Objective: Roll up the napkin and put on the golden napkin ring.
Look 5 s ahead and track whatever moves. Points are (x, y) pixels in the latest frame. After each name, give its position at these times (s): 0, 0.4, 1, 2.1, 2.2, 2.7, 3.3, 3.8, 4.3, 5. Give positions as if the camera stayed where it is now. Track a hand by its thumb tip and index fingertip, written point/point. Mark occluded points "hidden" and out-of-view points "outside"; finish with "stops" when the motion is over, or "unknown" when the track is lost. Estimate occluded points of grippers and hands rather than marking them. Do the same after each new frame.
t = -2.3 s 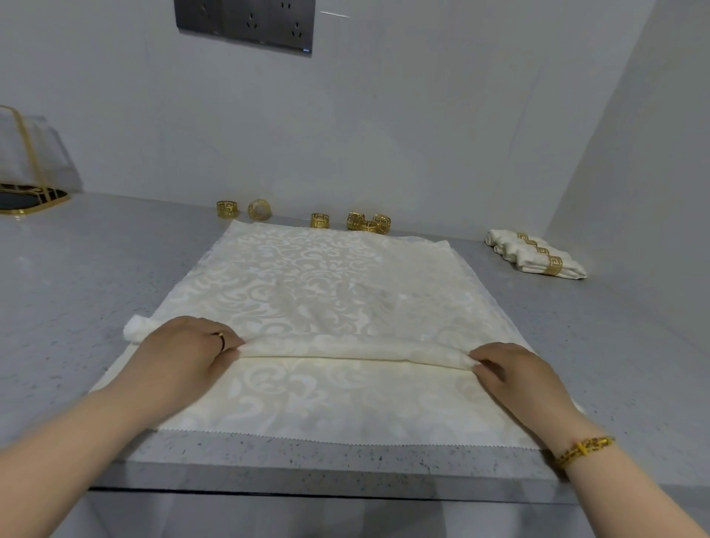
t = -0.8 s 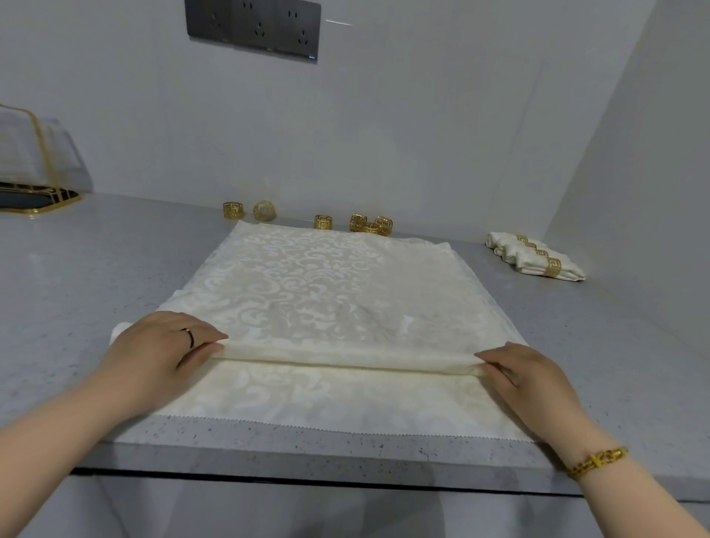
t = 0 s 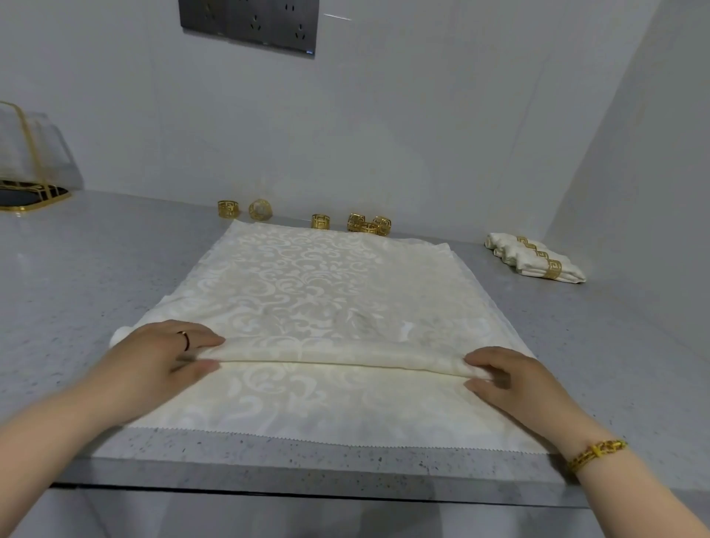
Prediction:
cream patterned napkin: (331, 351) (328, 343) (330, 339) (322, 321) (318, 320) (331, 324) (334, 323) (365, 320) (384, 321) (373, 318)
left hand: (220, 360)/(222, 340) (215, 313)/(233, 304) (238, 332)/(240, 324) (238, 298)/(236, 305) (239, 300)/(234, 306) (249, 298)/(220, 305) (229, 307)/(224, 310) (245, 286)/(241, 300) (305, 286)/(304, 289) (328, 362)/(328, 344)
right hand: (464, 375)/(456, 359) (472, 335)/(454, 327) (447, 347)/(440, 338) (421, 309)/(419, 307) (383, 308)/(371, 300) (264, 322)/(245, 304) (263, 324)/(249, 308) (299, 329)/(284, 308) (336, 321)/(311, 309) (393, 327)/(373, 322)

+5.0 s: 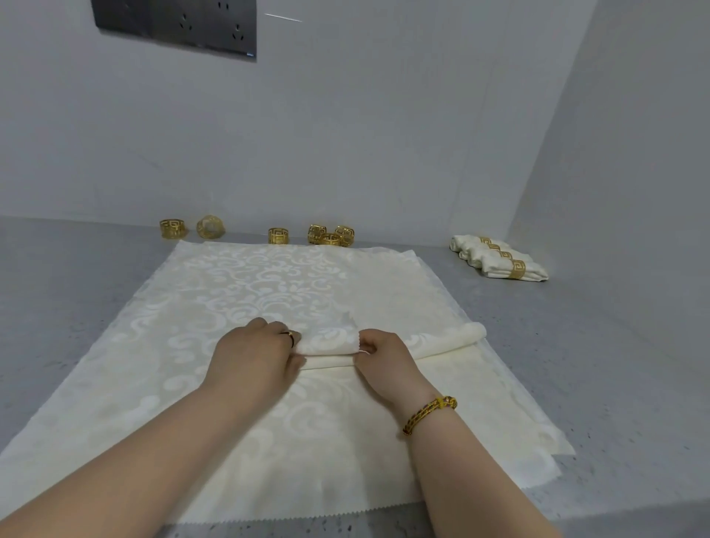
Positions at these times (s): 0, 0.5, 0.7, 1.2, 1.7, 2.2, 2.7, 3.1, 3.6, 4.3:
cream patterned napkin: (338, 346) (354, 347) (367, 348) (354, 345) (329, 350) (322, 354) (353, 347) (362, 349) (317, 344) (315, 353)
left hand: (291, 403)/(288, 384) (336, 340)/(345, 323) (349, 345)/(364, 318) (342, 337)/(337, 328) (285, 340)/(267, 310) (263, 356)/(287, 341) (323, 344)/(335, 331) (344, 363)/(353, 326) (289, 348)/(273, 290) (282, 339)/(292, 325)
right hand: (360, 354)/(338, 350) (435, 329)/(433, 306) (447, 332)/(469, 326) (355, 327)/(369, 318) (362, 339)/(369, 329) (371, 343)/(364, 331) (388, 320)/(389, 317) (413, 319)/(417, 304) (365, 356)/(337, 327) (350, 357)/(332, 324)

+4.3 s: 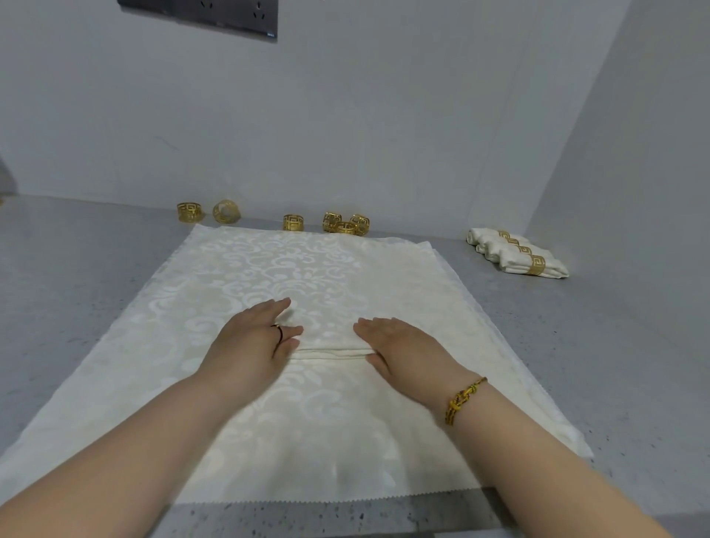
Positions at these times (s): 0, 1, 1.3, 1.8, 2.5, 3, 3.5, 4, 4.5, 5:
cream patterned napkin: (330, 342) (309, 331) (290, 316) (275, 293) (274, 299) (308, 310) (320, 324) (318, 334) (315, 344) (317, 350)
golden napkin ring: (346, 228) (346, 228) (346, 228) (346, 228) (348, 220) (370, 329) (390, 279) (375, 288) (370, 296) (376, 313)
left hand: (298, 326)/(306, 312) (351, 309)/(328, 319) (308, 283)/(295, 302) (282, 268)/(282, 279) (282, 267)/(280, 280) (332, 282)/(308, 299) (343, 298)/(350, 288) (348, 306)/(354, 311) (346, 317)/(333, 328) (361, 319)/(358, 304)
right hand: (364, 347)/(346, 314) (346, 284)/(338, 283) (353, 250)/(347, 253) (353, 229)/(345, 220) (349, 221)/(350, 227) (364, 328)/(361, 295) (395, 284)/(399, 272) (378, 295)/(393, 283) (381, 295)/(373, 287) (375, 319)/(369, 319)

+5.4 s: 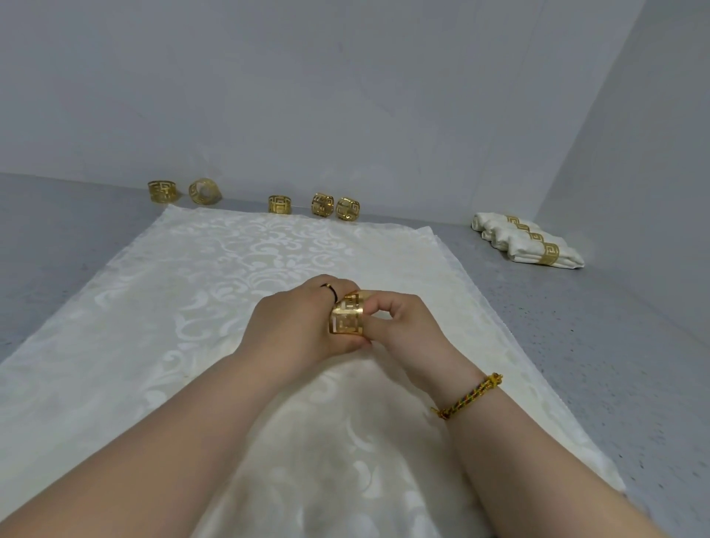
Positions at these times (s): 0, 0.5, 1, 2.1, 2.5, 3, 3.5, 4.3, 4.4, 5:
cream patterned napkin: (307, 326) (327, 290) (351, 311) (334, 303) (343, 304) (358, 297) (403, 315) (567, 265) (562, 264) (560, 264)
golden napkin ring: (348, 317) (302, 294) (326, 312) (359, 309) (370, 310) (359, 297) (405, 314) (573, 265) (566, 265) (567, 265)
left hand: (376, 329)/(369, 288) (339, 311)/(316, 261) (360, 322)/(347, 277) (310, 272)/(317, 277) (343, 318)/(326, 268) (319, 282)/(320, 288) (340, 294)/(325, 285) (532, 259)/(534, 252) (526, 260)/(527, 253) (534, 260)/(525, 262)
right hand: (355, 324)/(360, 331) (377, 294)/(395, 308) (370, 281)/(375, 294) (338, 321)/(343, 266) (346, 328)/(355, 278) (379, 279)/(408, 242) (452, 300)/(450, 311) (585, 277)/(589, 271) (580, 276)/(581, 270) (578, 278)/(581, 265)

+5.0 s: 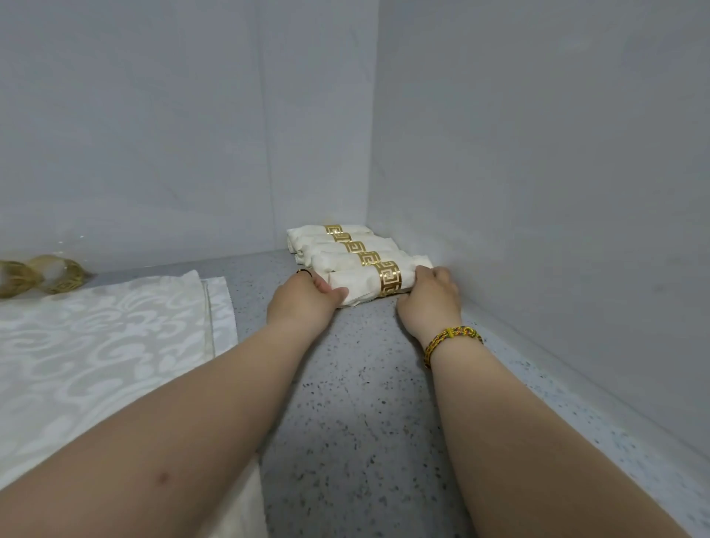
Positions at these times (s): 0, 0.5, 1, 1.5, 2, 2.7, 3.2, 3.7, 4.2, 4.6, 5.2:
cream patterned napkin: (55, 372) (55, 372) (55, 372) (55, 372) (55, 433) (65, 417) (77, 413) (81, 414) (80, 412) (82, 411) (90, 415)
left hand: (345, 284)/(329, 291) (315, 292)/(301, 304) unknown
right hand: (409, 291)/(413, 271) (416, 280)/(418, 259) (116, 498)/(156, 425) unknown

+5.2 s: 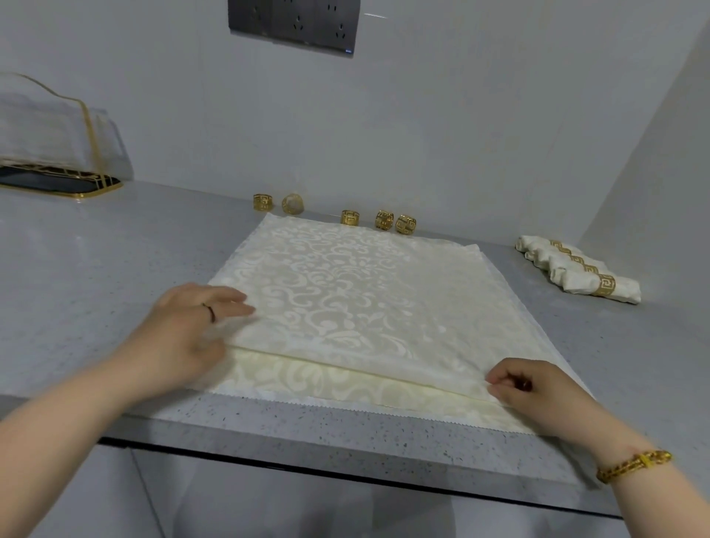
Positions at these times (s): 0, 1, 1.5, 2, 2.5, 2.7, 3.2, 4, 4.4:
cream patterned napkin: (361, 305) (366, 308) (368, 311) (368, 314) (368, 311) (368, 313) (369, 311) (366, 324) (369, 329)
left hand: (236, 338)/(259, 314) (277, 330)/(281, 336) (280, 340)/(279, 333) (273, 336)/(261, 346) (282, 320)/(275, 315) (274, 327)/(284, 337) (269, 314)/(272, 327) (273, 332)/(266, 322) (271, 345)/(288, 332)
right hand: (483, 382)/(485, 392) (486, 374)/(491, 378) (486, 372)/(492, 377) (492, 373)/(488, 371) (498, 358)/(485, 358) (496, 381)/(486, 383) (493, 350)/(478, 348) (499, 369)/(507, 376) (491, 376)/(482, 377)

